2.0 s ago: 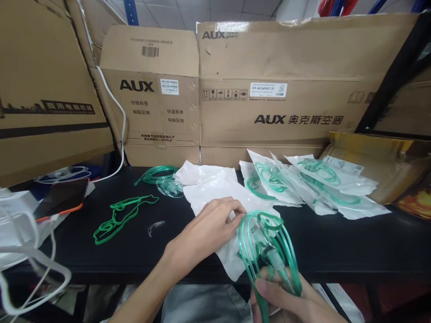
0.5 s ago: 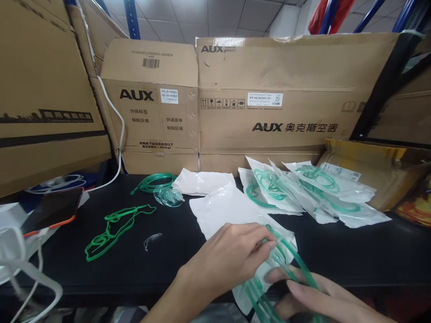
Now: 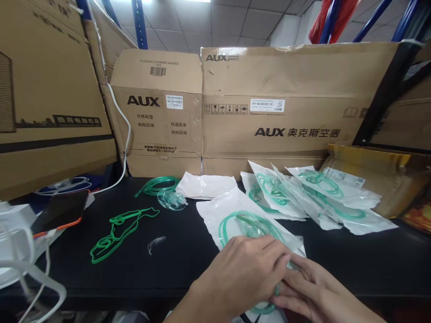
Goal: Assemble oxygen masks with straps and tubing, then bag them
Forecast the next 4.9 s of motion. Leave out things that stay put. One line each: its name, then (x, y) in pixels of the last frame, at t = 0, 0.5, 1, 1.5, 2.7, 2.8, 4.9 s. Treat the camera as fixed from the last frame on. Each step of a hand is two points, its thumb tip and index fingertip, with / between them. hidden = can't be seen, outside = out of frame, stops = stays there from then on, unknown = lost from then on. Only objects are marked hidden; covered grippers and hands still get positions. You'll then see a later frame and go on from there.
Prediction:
coiled green tubing with mask: (263, 256) (249, 236) (241, 231) (243, 230) (302, 154) (302, 155) (306, 183)
white and clear packaging pouch: (248, 235) (249, 236) (250, 240) (256, 246) (309, 161) (310, 163) (314, 188)
clear green oxygen mask: (172, 198) (172, 198) (172, 198) (172, 198) (172, 198) (172, 198) (186, 207)
clear green oxygen mask: (169, 201) (169, 201) (169, 201) (169, 201) (169, 201) (169, 201) (182, 210)
left hand: (286, 261)/(286, 264) (293, 267)/(289, 270) (307, 282)/(300, 278) (300, 322)/(294, 281) (292, 305)/(301, 305) (292, 305)/(301, 305) outside

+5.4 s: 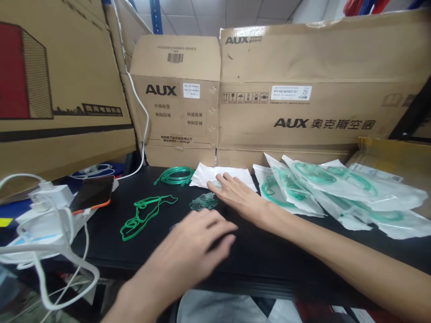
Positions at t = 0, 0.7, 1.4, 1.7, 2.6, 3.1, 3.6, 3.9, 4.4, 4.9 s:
clear green oxygen mask: (217, 190) (254, 231) (259, 226) (262, 218) (270, 218) (272, 198) (276, 197) (279, 198) (284, 197) (283, 201)
thin metal nose clip: hidden hidden hidden (242, 211) (254, 216) (257, 189) (265, 182) (267, 186) (270, 190) (267, 191)
left hand: (229, 237)/(237, 231) (205, 221)/(205, 229) (222, 234)/(224, 239) (235, 206)/(235, 213) (252, 215)/(251, 215) (254, 194)/(247, 205) (263, 185)/(259, 197) (263, 189)/(261, 198) (267, 194)/(270, 191) (269, 197)/(270, 190)
right hand: (230, 190)/(209, 185) (250, 241)/(238, 217) (256, 234)/(251, 215) (259, 222)/(248, 209) (263, 220)/(253, 210) (264, 203)/(262, 190) (276, 185)/(261, 183) (273, 193)/(269, 183) (272, 197)/(275, 189) (269, 197)/(266, 196)

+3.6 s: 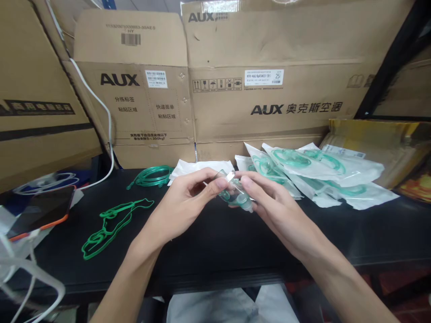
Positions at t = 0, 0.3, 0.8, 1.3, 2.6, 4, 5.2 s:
clear green oxygen mask: (237, 193) (240, 194) (244, 193) (241, 198) (248, 197) (246, 201) (248, 205)
thin metal nose clip: (230, 177) (233, 181) (236, 185) (232, 187) (239, 186) (243, 191) (247, 200)
left hand: (230, 180)/(229, 193) (231, 184)/(232, 193) (236, 189)/(240, 185) (237, 191)/(239, 184) (233, 191)/(236, 192) (243, 198)/(239, 197) (228, 197)/(239, 205)
right hand: (243, 179)/(230, 177) (240, 187)/(239, 176) (239, 192)/(243, 182) (235, 193)/(233, 191) (242, 198)/(241, 197) (245, 196)/(246, 202) (264, 197)/(259, 202)

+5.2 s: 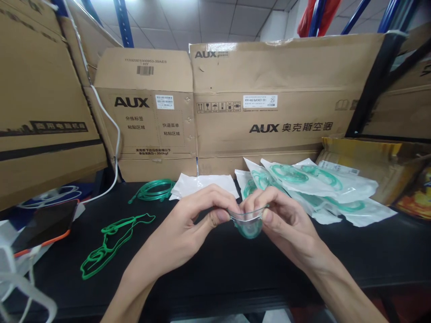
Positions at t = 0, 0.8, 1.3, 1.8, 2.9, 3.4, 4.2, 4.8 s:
clear green oxygen mask: (249, 223) (250, 223) (252, 225) (254, 229) (251, 215) (246, 203) (237, 244) (235, 244)
thin metal nose clip: (248, 217) (251, 220) (252, 225) (256, 230) (250, 214) (238, 202) (228, 242) (227, 244)
green elastic strap: (126, 224) (126, 224) (126, 224) (126, 224) (126, 224) (126, 224) (132, 224) (129, 186)
left hand: (231, 214)/(240, 222) (229, 212)/(245, 223) (242, 222)/(248, 227) (251, 227)/(252, 234) (248, 224)/(245, 222) (242, 203)/(232, 226) (139, 224)/(138, 210) (129, 177)/(131, 174)
right hand: (263, 215)/(259, 219) (254, 227)/(256, 226) (253, 229)/(253, 231) (255, 232)/(256, 233) (252, 219)/(249, 217) (247, 210)/(241, 191) (234, 250)/(229, 233) (233, 255)/(228, 237)

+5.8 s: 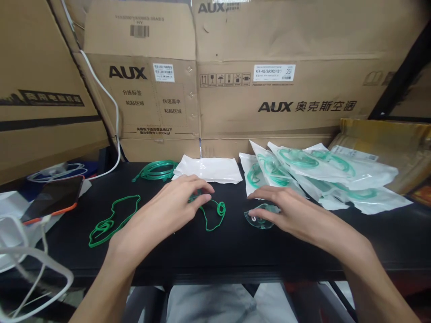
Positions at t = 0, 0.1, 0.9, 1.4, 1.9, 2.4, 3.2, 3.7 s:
clear green oxygen mask: (261, 216) (260, 216) (265, 211) (262, 214) (259, 217) (257, 181) (250, 181) (244, 180)
green elastic strap: (214, 214) (214, 214) (216, 223) (214, 220) (213, 222) (217, 228) (219, 229) (219, 232)
left hand: (209, 196)/(212, 193) (213, 200)/(217, 199) (214, 212)/(218, 213) (217, 197)/(227, 192) (230, 189)/(229, 192) (233, 191)/(236, 194) (242, 194)/(241, 198) (241, 189)/(241, 194)
right hand: (253, 213)/(248, 200) (248, 210)/(241, 203) (234, 215)/(228, 222) (234, 197)/(230, 199) (246, 206)/(245, 192) (254, 184)/(253, 171) (248, 183)/(248, 175) (248, 189)/(243, 185)

